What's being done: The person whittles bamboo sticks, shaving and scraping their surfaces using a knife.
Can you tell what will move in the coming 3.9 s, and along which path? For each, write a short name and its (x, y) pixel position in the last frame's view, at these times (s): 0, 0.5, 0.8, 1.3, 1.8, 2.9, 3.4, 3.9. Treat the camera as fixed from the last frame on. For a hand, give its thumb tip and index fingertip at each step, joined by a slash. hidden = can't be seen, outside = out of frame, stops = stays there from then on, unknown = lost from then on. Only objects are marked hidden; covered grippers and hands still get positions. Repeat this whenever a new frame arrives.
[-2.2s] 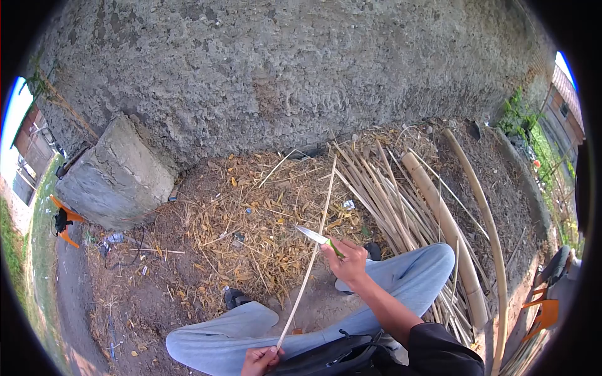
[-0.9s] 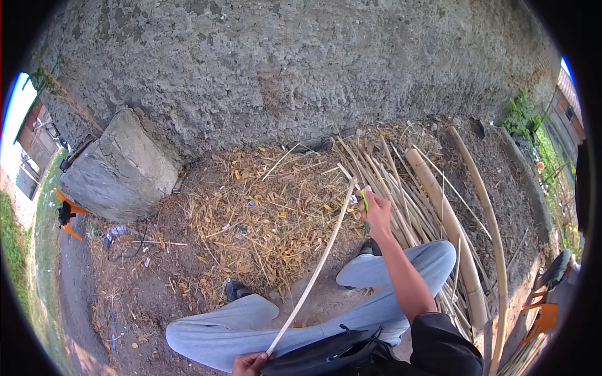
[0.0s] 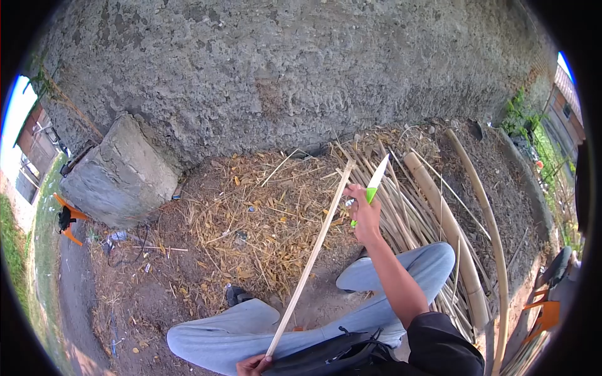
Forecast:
thin bamboo strip: (313, 258) (308, 268) (306, 268) (292, 259) (290, 233) (288, 224) (291, 225) (298, 232)
green-handled knife: (373, 188) (369, 174) (355, 179) (331, 226) (307, 278) (290, 301) (292, 300) (297, 288)
left hand: (268, 357)/(270, 355) (268, 356)/(269, 351) (268, 357)/(270, 353) (262, 354)/(271, 361) (269, 324)/(275, 322) (275, 310)/(284, 311) (278, 310)/(286, 312) (281, 315)/(289, 317)
right hand: (356, 187)/(350, 186) (341, 180)/(354, 179) (341, 186)/(340, 189) (318, 236)/(325, 231) (308, 282)/(307, 274) (294, 307)/(294, 297) (296, 305)/(298, 296) (300, 296)/(303, 287)

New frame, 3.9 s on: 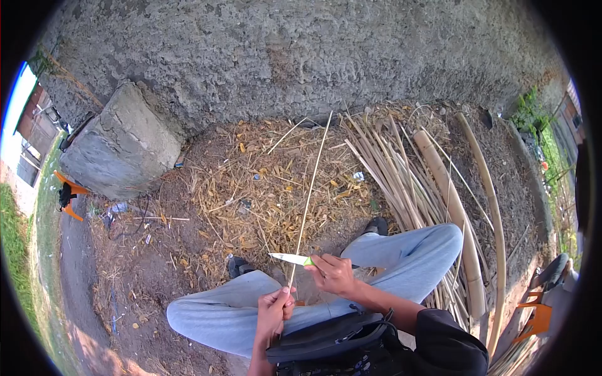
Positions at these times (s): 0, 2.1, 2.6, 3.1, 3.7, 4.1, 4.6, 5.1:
thin bamboo strip: (309, 200) (303, 254) (297, 254) (292, 254) (302, 199) (303, 190) (310, 181) (307, 183)
green-handled knife: (305, 260) (334, 192) (352, 184) (366, 177) (318, 238) (322, 237) (302, 267) (300, 271)
left hand: (287, 289)/(295, 292) (256, 343)/(259, 359) unknown
right hand: (307, 269)/(311, 260) (338, 198)/(341, 194) unknown

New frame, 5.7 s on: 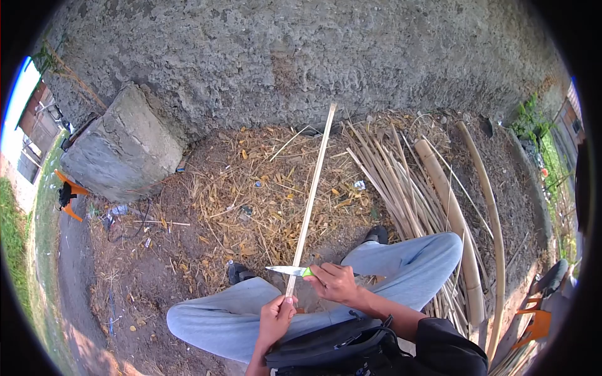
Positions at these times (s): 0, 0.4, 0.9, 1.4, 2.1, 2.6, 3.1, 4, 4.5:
thin bamboo strip: (310, 200) (311, 201) (312, 204) (311, 208) (326, 227) (322, 215) (316, 211) (305, 222) (300, 216)
green-handled knife: (304, 272) (309, 264) (309, 260) (308, 258) (353, 200) (311, 256) (306, 266) (302, 258) (302, 259)
left hand: (290, 300)/(297, 303) (292, 300)/(299, 305) (292, 302)/(297, 309) (291, 307)/(295, 312) (291, 324)/(294, 331) (291, 310)/(298, 308) (289, 306)/(297, 304) (284, 316)/(291, 314) (281, 316)/(288, 314)
right hand: (308, 278)/(313, 270) (311, 270)/(317, 263) (311, 266)/(317, 258) (311, 264)/(317, 256) (355, 205)/(359, 202) (315, 261)/(316, 253) (308, 272)/(313, 263) (305, 263)/(310, 256) (305, 265)/(310, 256)

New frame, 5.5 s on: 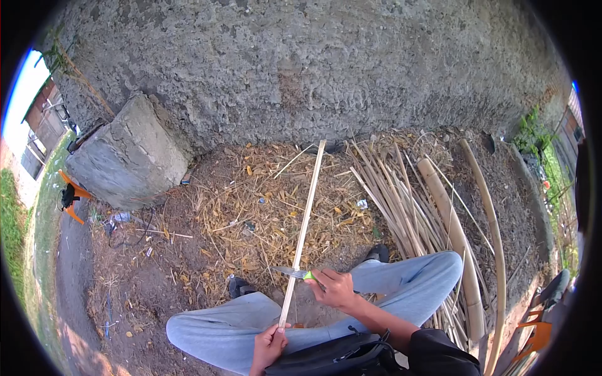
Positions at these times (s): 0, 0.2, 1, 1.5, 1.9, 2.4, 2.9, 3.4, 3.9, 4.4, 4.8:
thin bamboo strip: (303, 232) (303, 235) (314, 241) (297, 231) (298, 237) (292, 241) (291, 241) (292, 239) (290, 240) (295, 241) (296, 249)
green-handled knife: (305, 274) (305, 275) (331, 234) (296, 284) (296, 281) (293, 279) (293, 278) (293, 282) (293, 277) (295, 277) (300, 260)
left hand: (281, 329)/(289, 326) (284, 329)/(290, 325) (281, 337)/(286, 341) (277, 333)/(284, 327) (276, 335)/(285, 332) stops
right hand: (307, 281)/(313, 273) (307, 281)/(313, 273) (331, 239)/(335, 236) (299, 291)/(303, 281) (299, 288)/(304, 279) (295, 285)/(300, 277) (297, 283)/(301, 275) (294, 289)/(299, 281) (295, 285)/(300, 277) (299, 280)/(304, 273) (300, 268)/(305, 262)

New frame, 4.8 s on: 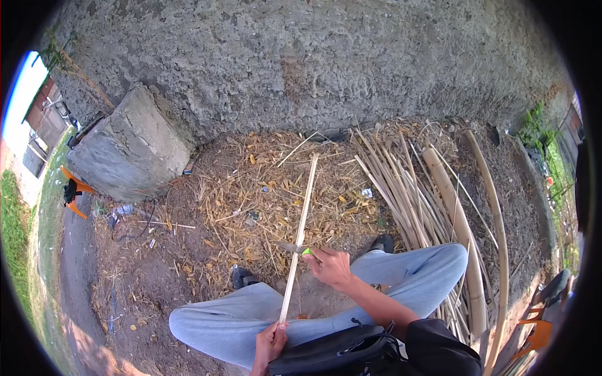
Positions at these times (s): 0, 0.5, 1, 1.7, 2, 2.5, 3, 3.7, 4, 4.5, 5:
thin bamboo strip: (300, 239) (317, 247) (307, 240) (310, 240) (309, 242) (318, 256) (322, 259) (311, 220) (311, 220) (311, 229) (316, 247)
green-handled knife: (305, 251) (349, 202) (331, 233) (310, 259) (310, 259) (338, 222) (369, 190) (296, 289) (295, 289) (308, 262) (338, 227)
left hand: (282, 325)/(287, 325) (278, 334)/(282, 347) (276, 334)/(278, 346) (277, 333)/(281, 346) (277, 334)/(278, 349) (278, 345)/(281, 342) (277, 350)/(279, 347) (277, 320)/(285, 329) (276, 313)/(286, 318) (277, 324)/(287, 329) (272, 339)/(282, 347)
right hand: (305, 259)/(310, 253) (351, 204)/(355, 201) (332, 239)/(333, 233) (311, 267)/(317, 260) (312, 265)/(317, 258) (339, 226)/(343, 221) (376, 191)/(360, 198) (301, 295)/(303, 286) (299, 295)/(302, 286) (311, 269)/(317, 261) (339, 232)/(343, 227)

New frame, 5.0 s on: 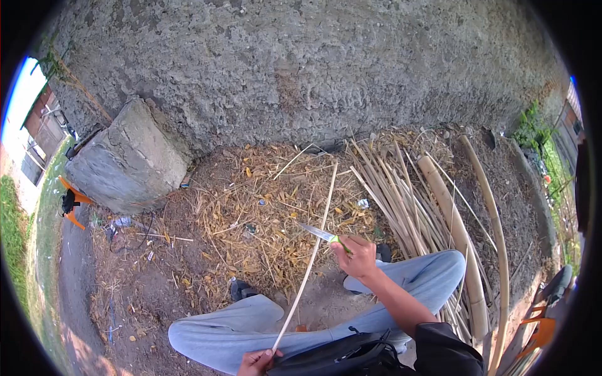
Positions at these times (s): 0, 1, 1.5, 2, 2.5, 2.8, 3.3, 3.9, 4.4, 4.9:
thin bamboo strip: (312, 259) (312, 284) (310, 251) (310, 222) (304, 223) (305, 224) (302, 228) (304, 221) (321, 241) (318, 266)
green-handled knife: (333, 239) (371, 202) (323, 262) (301, 295) (302, 293) (305, 287) (309, 279) (304, 287) (342, 224) (370, 197)
left hand: (270, 350)/(280, 358) (259, 369)/outside (264, 331)/(266, 335) (281, 312)/(289, 313) (281, 314)/(289, 317) (282, 317)/(290, 319) (280, 320)/(289, 322) (282, 318)/(292, 319) (284, 333)/(288, 348) (266, 347)/(270, 358)
right hand: (334, 244)/(338, 240) (371, 204)/(367, 209) (325, 267)/(325, 263) (304, 299)/(304, 290) (303, 299)/(307, 290) (307, 290)/(311, 283) (310, 284)/(315, 277) (305, 293)/(309, 284) (341, 229)/(344, 229) (369, 199)/(369, 202)

